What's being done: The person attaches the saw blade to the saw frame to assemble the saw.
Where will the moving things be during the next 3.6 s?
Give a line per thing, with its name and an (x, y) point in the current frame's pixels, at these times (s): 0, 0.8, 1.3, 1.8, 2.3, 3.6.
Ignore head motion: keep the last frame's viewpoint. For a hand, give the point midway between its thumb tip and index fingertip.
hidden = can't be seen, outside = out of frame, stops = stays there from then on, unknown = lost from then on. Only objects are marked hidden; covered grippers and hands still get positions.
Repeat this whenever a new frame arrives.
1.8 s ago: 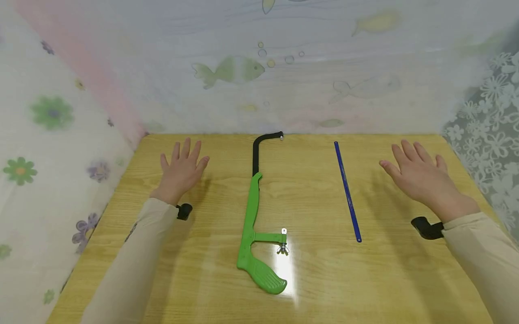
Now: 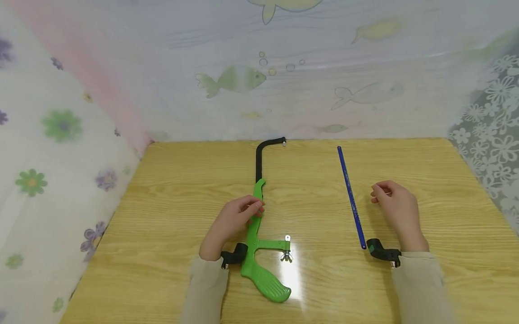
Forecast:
blue saw blade: (351, 197) (351, 197) (351, 193) (352, 192) (344, 194) (318, 193)
left hand: (260, 205) (276, 228) (279, 237) stops
right hand: (371, 186) (350, 203) (359, 204) (363, 204) (362, 206) (316, 204)

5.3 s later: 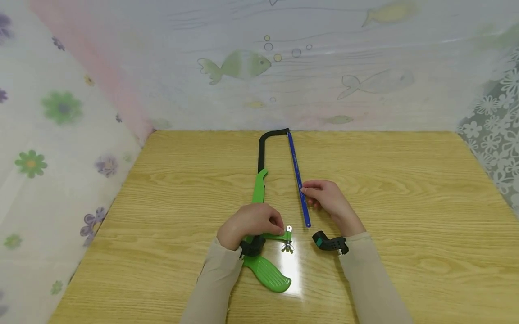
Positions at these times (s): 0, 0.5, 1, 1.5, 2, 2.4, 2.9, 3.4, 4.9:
blue saw blade: (298, 179) (298, 180) (298, 180) (295, 180) (290, 180) stops
right hand: (299, 187) (298, 187) (298, 188) (295, 188) (291, 189) (289, 188) (289, 188) (292, 187) (297, 207)

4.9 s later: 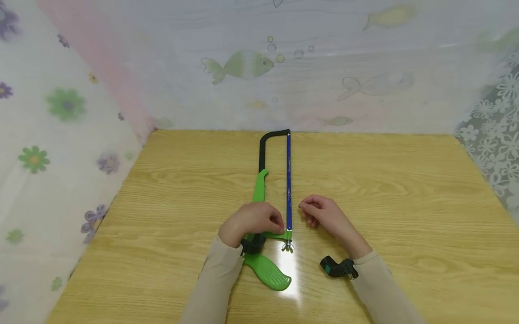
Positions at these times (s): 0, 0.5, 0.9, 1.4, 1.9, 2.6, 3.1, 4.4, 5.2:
right hand: (298, 206) (296, 217) (293, 236) (291, 248) stops

